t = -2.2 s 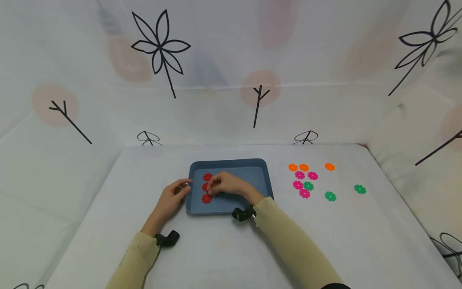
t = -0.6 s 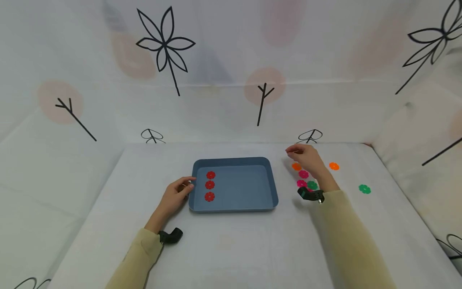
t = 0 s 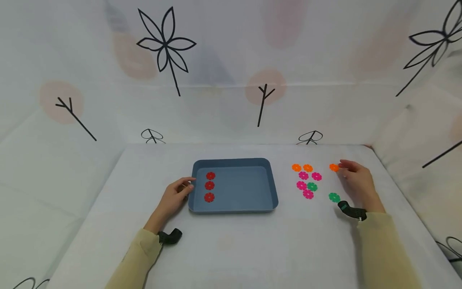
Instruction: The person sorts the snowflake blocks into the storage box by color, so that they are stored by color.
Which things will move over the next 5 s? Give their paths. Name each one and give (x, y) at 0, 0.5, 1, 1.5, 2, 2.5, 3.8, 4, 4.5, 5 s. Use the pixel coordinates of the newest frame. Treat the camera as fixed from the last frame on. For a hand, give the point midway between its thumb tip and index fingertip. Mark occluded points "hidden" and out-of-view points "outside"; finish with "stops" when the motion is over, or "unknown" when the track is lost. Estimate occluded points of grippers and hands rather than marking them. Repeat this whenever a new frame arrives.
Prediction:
orange snowflake block: (334, 167) (334, 167) (332, 168) (331, 168) (332, 169) (332, 169) (311, 156) (295, 154) (255, 157) (231, 167)
right hand: (348, 164) (345, 165) (344, 165) (339, 171) (341, 171) (342, 170) (322, 154) (305, 153) (264, 155) (241, 165)

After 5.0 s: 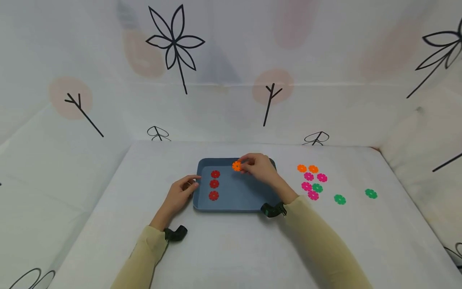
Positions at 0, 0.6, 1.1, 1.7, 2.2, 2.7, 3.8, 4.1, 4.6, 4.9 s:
orange snowflake block: (237, 166) (230, 169) (227, 173) stops
right hand: (246, 165) (239, 168) (236, 171) (237, 172) (238, 171) (238, 171) (309, 159) (324, 167) (321, 169) (321, 170)

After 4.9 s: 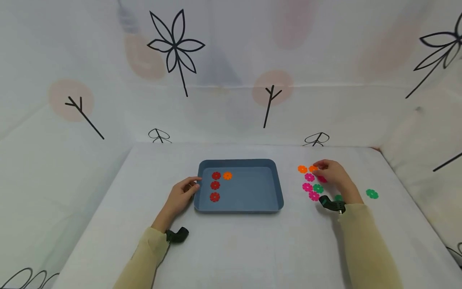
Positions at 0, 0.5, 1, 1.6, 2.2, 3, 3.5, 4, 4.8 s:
orange snowflake block: (313, 169) (316, 169) (318, 170) (320, 169) (318, 166) (290, 162) (257, 170) (235, 179) (228, 187)
right hand: (322, 170) (325, 169) (330, 167) (329, 164) (328, 161) (301, 158) (266, 166) (242, 174) (235, 183)

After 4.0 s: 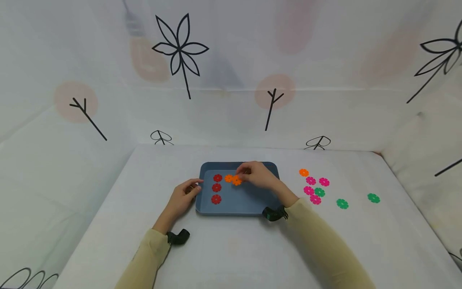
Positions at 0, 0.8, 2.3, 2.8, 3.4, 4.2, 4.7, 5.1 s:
orange snowflake block: (237, 181) (230, 189) stops
right hand: (244, 177) (237, 185) (239, 183) (248, 172) (295, 161) (309, 172) stops

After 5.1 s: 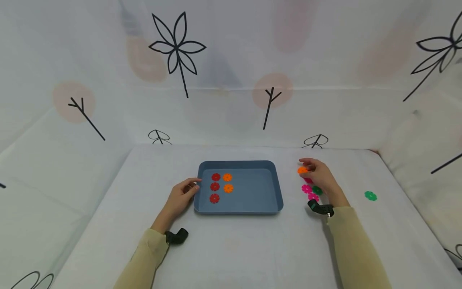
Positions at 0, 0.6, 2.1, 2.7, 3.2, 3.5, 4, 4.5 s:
orange snowflake block: (302, 170) (304, 169) (294, 161) (259, 165) (240, 177) (235, 187) (229, 196) (229, 198)
right hand: (308, 168) (309, 169) (304, 158) (268, 163) (248, 175) (242, 183) (237, 193) (236, 195)

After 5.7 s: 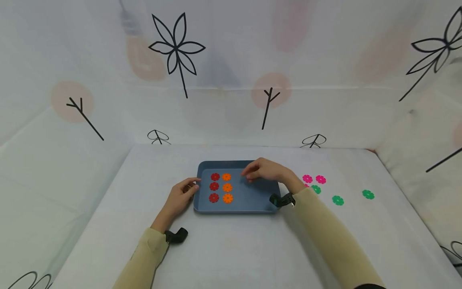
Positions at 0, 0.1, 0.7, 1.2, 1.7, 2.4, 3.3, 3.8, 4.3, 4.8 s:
green snowflake block: (315, 189) (315, 189) (315, 189) (315, 189) (315, 189) (316, 188) (321, 181) (320, 177) (307, 169) (278, 168)
right hand: (251, 177) (258, 172) (304, 167) (321, 175) (322, 180) (320, 188) (330, 179) (329, 174) (316, 166) (288, 166)

